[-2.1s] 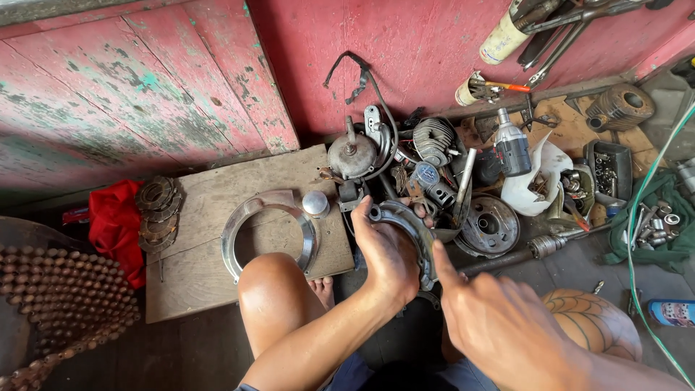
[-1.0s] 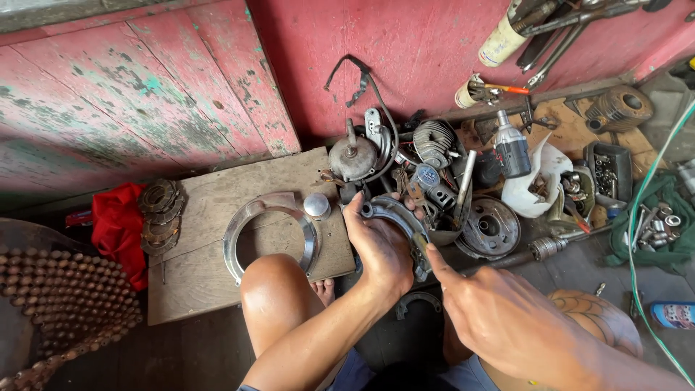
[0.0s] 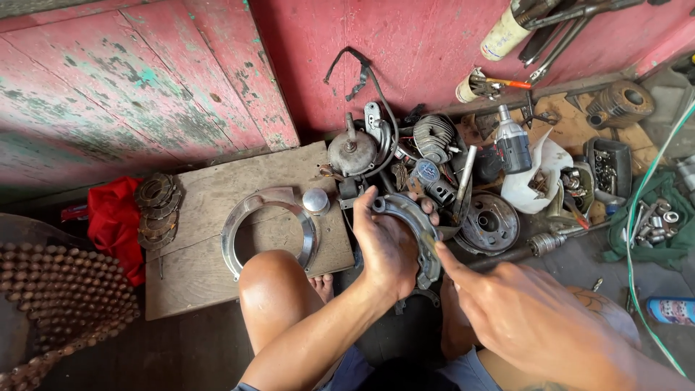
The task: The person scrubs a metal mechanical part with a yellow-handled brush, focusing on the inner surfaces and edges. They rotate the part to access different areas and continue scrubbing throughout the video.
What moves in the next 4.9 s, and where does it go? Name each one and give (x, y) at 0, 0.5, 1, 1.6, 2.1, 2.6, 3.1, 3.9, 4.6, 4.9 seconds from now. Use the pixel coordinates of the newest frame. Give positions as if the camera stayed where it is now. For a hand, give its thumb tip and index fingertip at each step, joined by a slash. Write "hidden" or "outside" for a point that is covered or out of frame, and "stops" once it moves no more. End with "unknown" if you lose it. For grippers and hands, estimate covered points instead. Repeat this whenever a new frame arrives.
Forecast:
curved gray metal brake shoe: (421, 226) (441, 239) (451, 280) (447, 241) (445, 202) (426, 207) (425, 196) (442, 229) (448, 229) (431, 220)
yellow-handled wire brush: (432, 244) (437, 243) (459, 222) (486, 205) (503, 240) (488, 213) (485, 227) (473, 226) (446, 199) (468, 203)
left hand: (370, 190)/(414, 199) (399, 183)/(446, 211) (422, 193)/(483, 262) (401, 183)/(458, 215) (364, 183)/(413, 171) (367, 195)/(393, 171) (395, 212)/(378, 161) (431, 211)/(422, 167) (438, 218)/(433, 178) (418, 207)/(428, 198)
right hand: (464, 293)/(435, 246) (472, 285)/(430, 236) (445, 248)/(467, 256) (473, 238)/(467, 204) (471, 248)/(502, 240) (466, 277)/(481, 198) (468, 255)/(453, 214) (483, 250)/(468, 214) (473, 238)/(455, 202) (488, 233)/(479, 200)

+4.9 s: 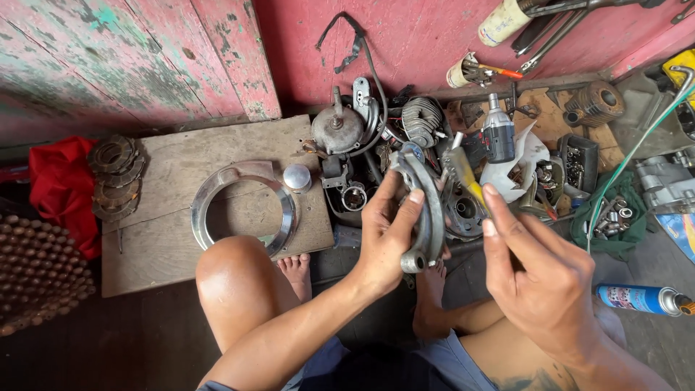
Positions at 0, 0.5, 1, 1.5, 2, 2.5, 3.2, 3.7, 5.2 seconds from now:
curved gray metal brake shoe: (431, 206) (448, 220) (442, 220) (440, 216) (437, 213) (436, 209) (437, 207) (425, 207) (425, 205)
yellow-handled wire brush: (476, 191) (461, 192) (452, 199) (447, 192) (447, 192) (444, 190) (441, 193) (434, 193) (444, 211)
left hand: (420, 192)/(429, 183) (440, 204)/(435, 162) (433, 205)/(423, 158) (430, 202)/(418, 157) (426, 198)/(417, 157) (425, 190)/(426, 184) (427, 190)/(429, 170) (415, 182)/(425, 187) (381, 166)/(421, 164)
right hand: (493, 223)/(489, 189) (479, 220)/(467, 183) (473, 232)/(460, 193) (472, 232)/(456, 192) (483, 229)/(456, 189) (475, 225)/(453, 187) (459, 251)/(449, 188) (469, 249)/(449, 216) (460, 246)/(454, 227)

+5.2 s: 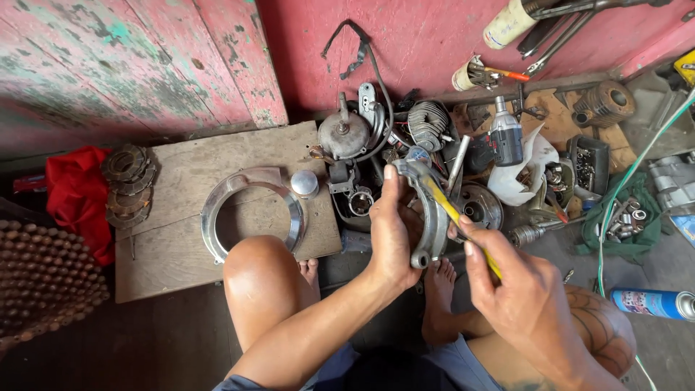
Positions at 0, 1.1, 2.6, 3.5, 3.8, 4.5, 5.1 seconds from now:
curved gray metal brake shoe: (434, 209) (443, 216) (420, 199) (422, 192) (423, 190) (423, 185) (429, 191)
yellow-handled wire brush: (454, 215) (458, 212) (436, 217) (433, 215) (430, 209) (439, 215) (442, 209)
left hand: (390, 170)/(430, 167) (402, 175)/(446, 175) (379, 174)/(420, 191) (372, 173)/(418, 175) (371, 170)/(420, 177) (371, 167)/(418, 180) (376, 161)/(427, 168)
right hand: (470, 250)/(464, 231) (474, 251)/(473, 233) (453, 280)/(449, 232) (443, 286)/(440, 226) (441, 273)/(439, 217) (453, 290)/(448, 234) (461, 282)/(452, 223)

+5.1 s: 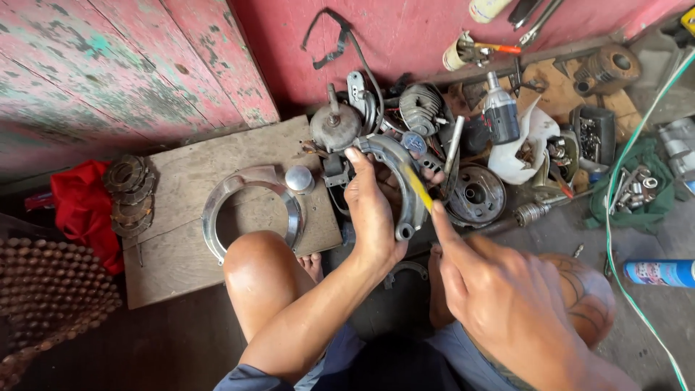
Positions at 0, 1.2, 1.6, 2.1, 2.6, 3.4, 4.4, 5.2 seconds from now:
curved gray metal brake shoe: (408, 177) (408, 178) (414, 188) (403, 183) (382, 175) (413, 187) (406, 178) (412, 194)
yellow-handled wire brush: (422, 194) (426, 204) (427, 196) (421, 204) (409, 217) (422, 193) (423, 204) (443, 186)
left hand: (351, 152)/(405, 153) (353, 155)/(413, 164) (359, 164)/(416, 173) (361, 160)/(409, 176) (334, 165)/(382, 166) (362, 165)/(418, 177) (353, 152)/(409, 161) (385, 148)/(426, 181)
right hand: (447, 266)/(433, 208) (452, 263)/(435, 216) (452, 250)/(437, 208) (440, 276)/(433, 223) (437, 286)/(421, 233) (441, 254)/(427, 204) (443, 283)/(434, 218) (490, 220)/(445, 160)

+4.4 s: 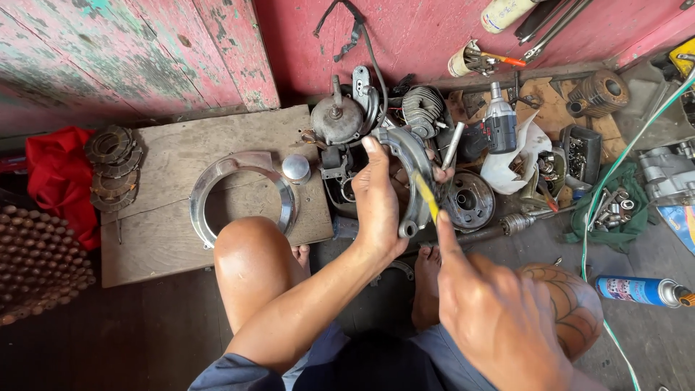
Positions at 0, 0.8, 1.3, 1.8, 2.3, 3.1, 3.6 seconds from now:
curved gray metal brake shoe: (418, 174) (422, 190) (411, 191) (421, 206) (427, 195) stops
yellow-handled wire brush: (430, 202) (456, 185) (447, 231) (420, 244) (416, 246) (415, 244) (413, 239)
left hand: (367, 142)/(421, 157) (400, 141)/(437, 178) (399, 155)/(432, 184) (415, 164)/(439, 203) (394, 145)/(445, 188) stops
right hand: (444, 282)/(440, 216) (501, 221)/(461, 158) (474, 260)/(434, 223) (439, 247)/(425, 243) (431, 246)/(422, 239) (424, 247)/(428, 242) (426, 237)/(425, 234)

